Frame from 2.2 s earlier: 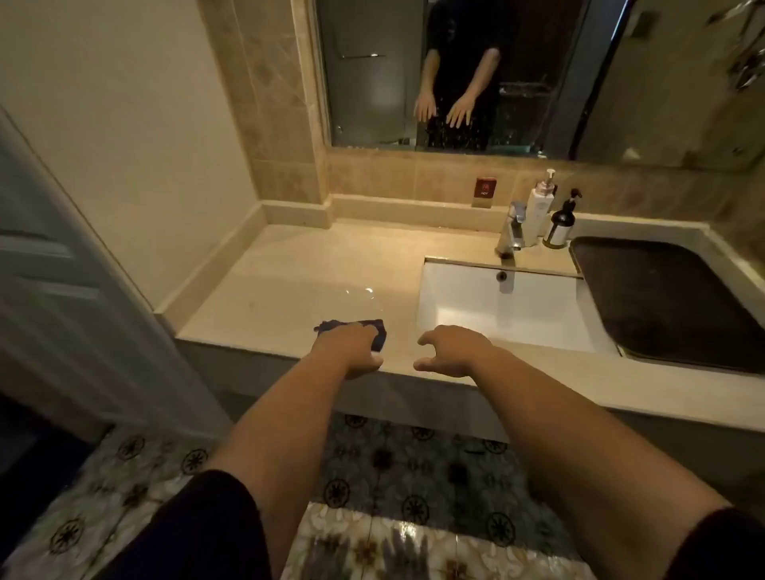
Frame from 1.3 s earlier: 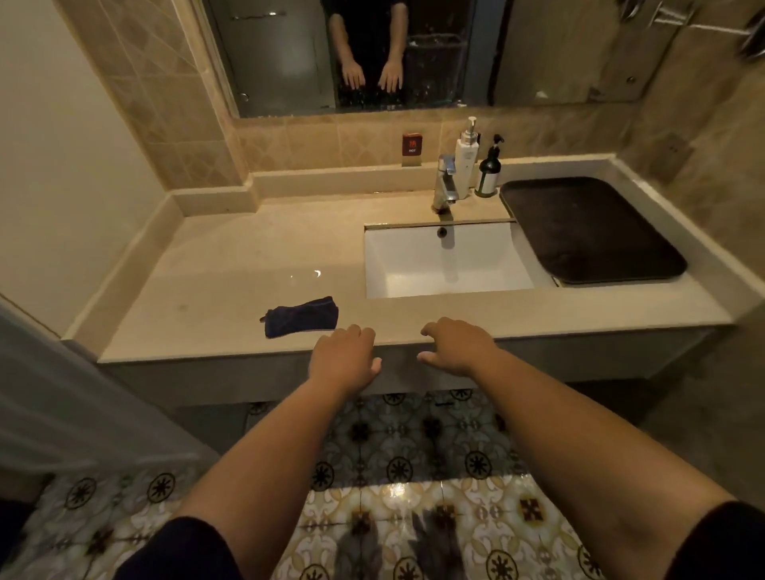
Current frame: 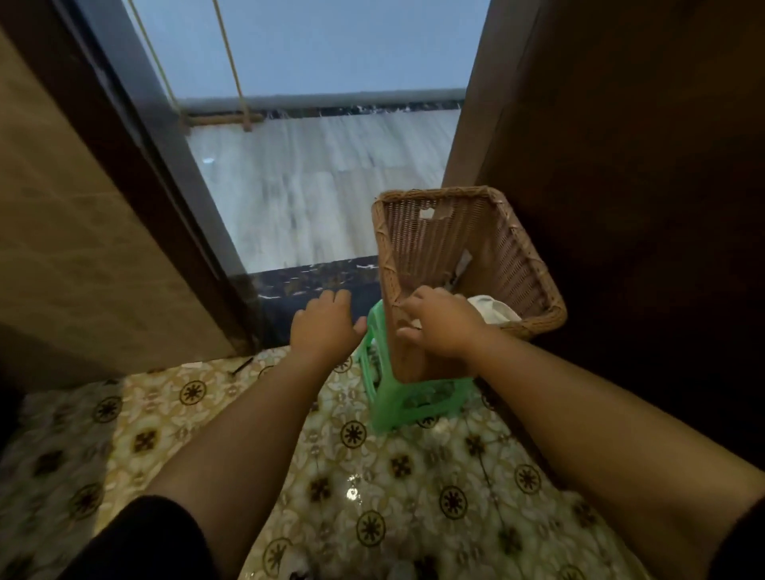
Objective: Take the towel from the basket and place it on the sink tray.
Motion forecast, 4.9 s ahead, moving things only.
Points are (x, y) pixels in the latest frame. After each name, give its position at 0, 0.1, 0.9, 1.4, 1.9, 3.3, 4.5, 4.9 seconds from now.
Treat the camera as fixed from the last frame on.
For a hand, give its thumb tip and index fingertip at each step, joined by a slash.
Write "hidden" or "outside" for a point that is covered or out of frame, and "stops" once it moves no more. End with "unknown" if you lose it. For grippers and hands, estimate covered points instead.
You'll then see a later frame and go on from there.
rolled white towel: (493, 311) (493, 311) (493, 311) (458, 279) (465, 197) hidden outside outside
left hand: (365, 315)/(346, 297) (383, 298)/(363, 286) (396, 272)/(370, 259) (396, 264)/(371, 249) (400, 260)/(381, 250) unknown
right hand: (399, 329)/(402, 305) (421, 309)/(424, 287) unknown

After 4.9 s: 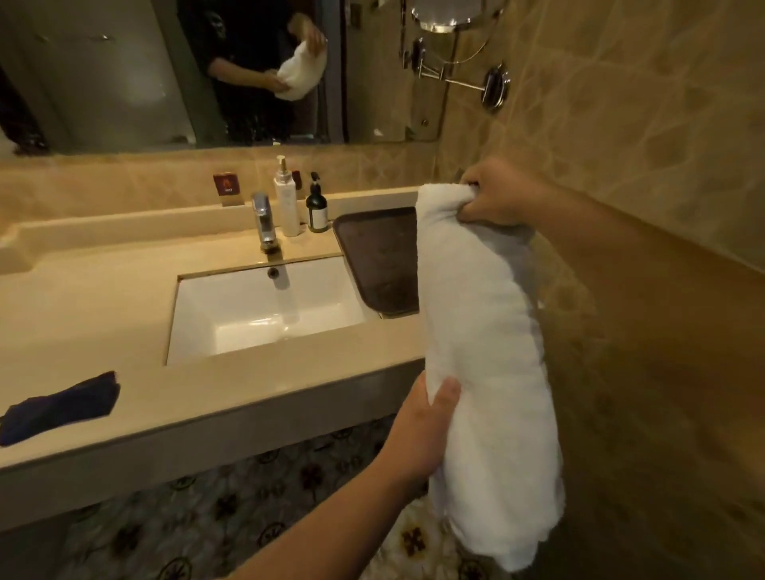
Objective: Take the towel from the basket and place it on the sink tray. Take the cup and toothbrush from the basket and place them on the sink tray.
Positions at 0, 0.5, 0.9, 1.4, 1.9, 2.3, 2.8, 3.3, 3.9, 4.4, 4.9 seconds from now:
rolled white towel: (488, 365) (444, 226) (441, 235) (442, 240) stops
left hand: (458, 372)/(464, 364) (434, 246)/(437, 249) (431, 247)/(428, 255) (430, 247)/(425, 249) (429, 247)/(423, 255) (402, 209)/(389, 198) (381, 251)/(372, 235) (419, 295)/(416, 277) (624, 524)/(629, 483) outside unknown
right hand: (457, 217)/(461, 202) (427, 171)/(431, 169) (417, 195)/(416, 197) (413, 206)/(409, 203) (410, 202)/(412, 191) (414, 179)/(419, 164) (402, 253)/(414, 240) (436, 302)/(456, 284) (653, 553)/(688, 538) outside unknown

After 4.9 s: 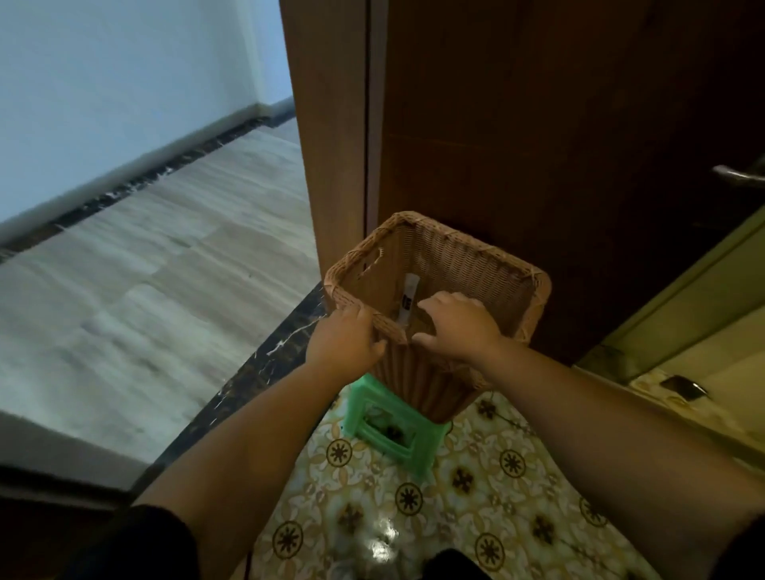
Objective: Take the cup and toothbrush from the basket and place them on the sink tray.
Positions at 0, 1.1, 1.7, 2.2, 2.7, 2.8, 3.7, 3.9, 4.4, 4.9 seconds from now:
clear plastic cup: hidden (389, 321) (379, 336) (375, 338) (379, 330) (383, 321) (376, 290) (349, 373) outside hidden
clear plastic cup: hidden (409, 302) (402, 311) (398, 315) (398, 311) (401, 302) (415, 248) (381, 307) outside hidden
wrapped toothbrush: (408, 300) (408, 300) (407, 301) (405, 309) (403, 303) (406, 296) (407, 227) (363, 275) outside hidden
left hand: (385, 338)/(370, 318) (411, 318)/(386, 332) (402, 335)/(364, 351) (389, 333)/(356, 350) (399, 324)/(366, 335) (403, 315)/(369, 326) (408, 276)/(351, 300) (384, 346)/(324, 404) outside unknown
right hand: (411, 333)/(420, 301) (429, 310)/(424, 290) (406, 332)/(407, 303) (399, 333)/(394, 318) (401, 329)/(392, 308) (404, 321)/(398, 296) (432, 265)/(397, 243) (403, 326)/(353, 291) outside unknown

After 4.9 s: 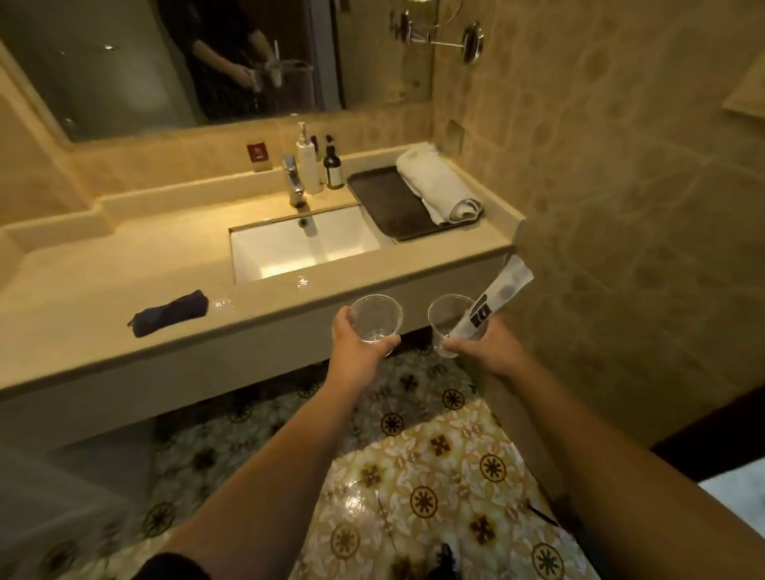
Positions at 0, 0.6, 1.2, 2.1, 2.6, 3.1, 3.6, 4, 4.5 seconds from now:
clear plastic cup: (375, 319) (365, 211) (367, 176) stops
clear plastic cup: (452, 322) (416, 196) (399, 168) (391, 174) stops
wrapped toothbrush: (484, 307) (435, 176) (411, 151) (402, 156) (402, 138) (400, 166) (402, 208) (402, 211) (402, 204)
left hand: (397, 334)/(346, 305) (383, 214)/(344, 204) (379, 177)/(352, 171) (378, 186)/(354, 177) (379, 182)/(348, 173) (395, 182)/(396, 186) (399, 216)/(397, 214) (398, 219)/(397, 219) (399, 214)/(396, 213)
right hand: (440, 345)/(464, 315) (413, 205)/(425, 193) (393, 172)/(404, 168) (390, 171)/(399, 168) (408, 140)/(408, 148) (401, 167)/(402, 170) (400, 206)/(402, 208) (401, 208)/(403, 209) (400, 200)/(404, 199)

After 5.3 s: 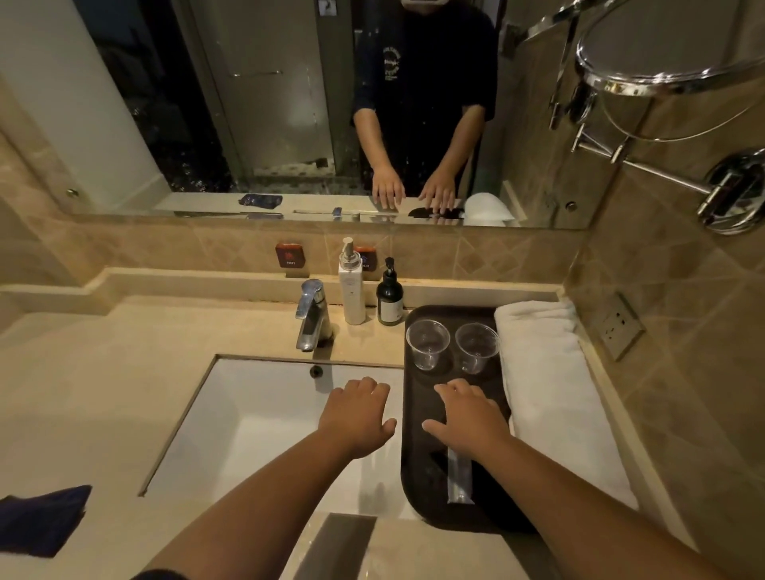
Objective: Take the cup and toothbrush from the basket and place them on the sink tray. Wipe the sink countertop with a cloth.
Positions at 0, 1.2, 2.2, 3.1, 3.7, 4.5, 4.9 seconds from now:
dark blue cloth: (38, 520) (38, 520) (97, 361) (44, 484) (68, 421) (94, 475) outside
left hand: (396, 417)/(383, 388) outside outside outside outside outside outside
right hand: (423, 418)/(436, 381) outside/(17, 476) (56, 355)/(51, 354) (9, 509)/(6, 485) (30, 411)/(22, 412) (57, 504)/(59, 478) outside

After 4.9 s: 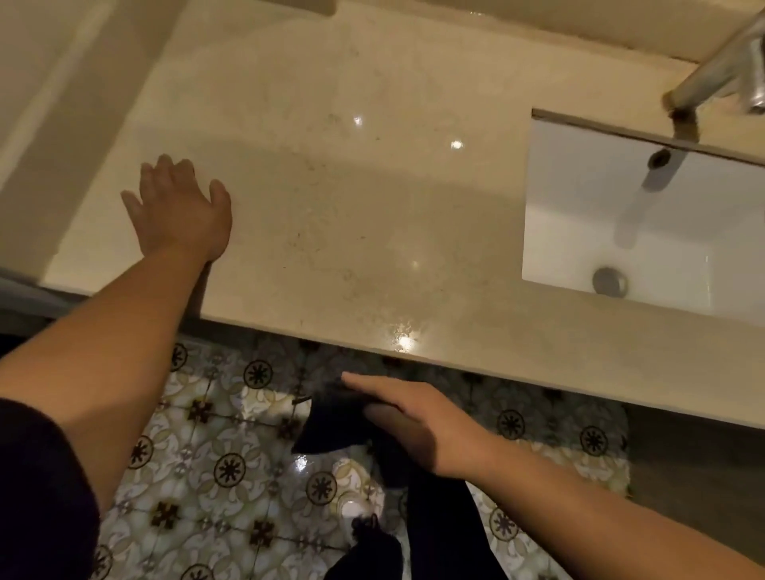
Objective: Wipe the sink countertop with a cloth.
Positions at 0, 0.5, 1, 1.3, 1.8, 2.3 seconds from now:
dark blue cloth: (356, 428) (545, 17) (472, 175) (444, 340) (465, 429) (527, 322)
left hand: (213, 183)/(180, 166) (212, 183)/(183, 176) (213, 183)/(187, 187) (215, 184)/(185, 181) (407, 241)/(402, 195) (529, 291)/(517, 281)
right hand: (366, 404)/(345, 368) (545, 7)/(536, 10) (477, 201)/(466, 179) (441, 372)/(413, 332) (465, 375)/(408, 362) (587, 352)/(570, 337)

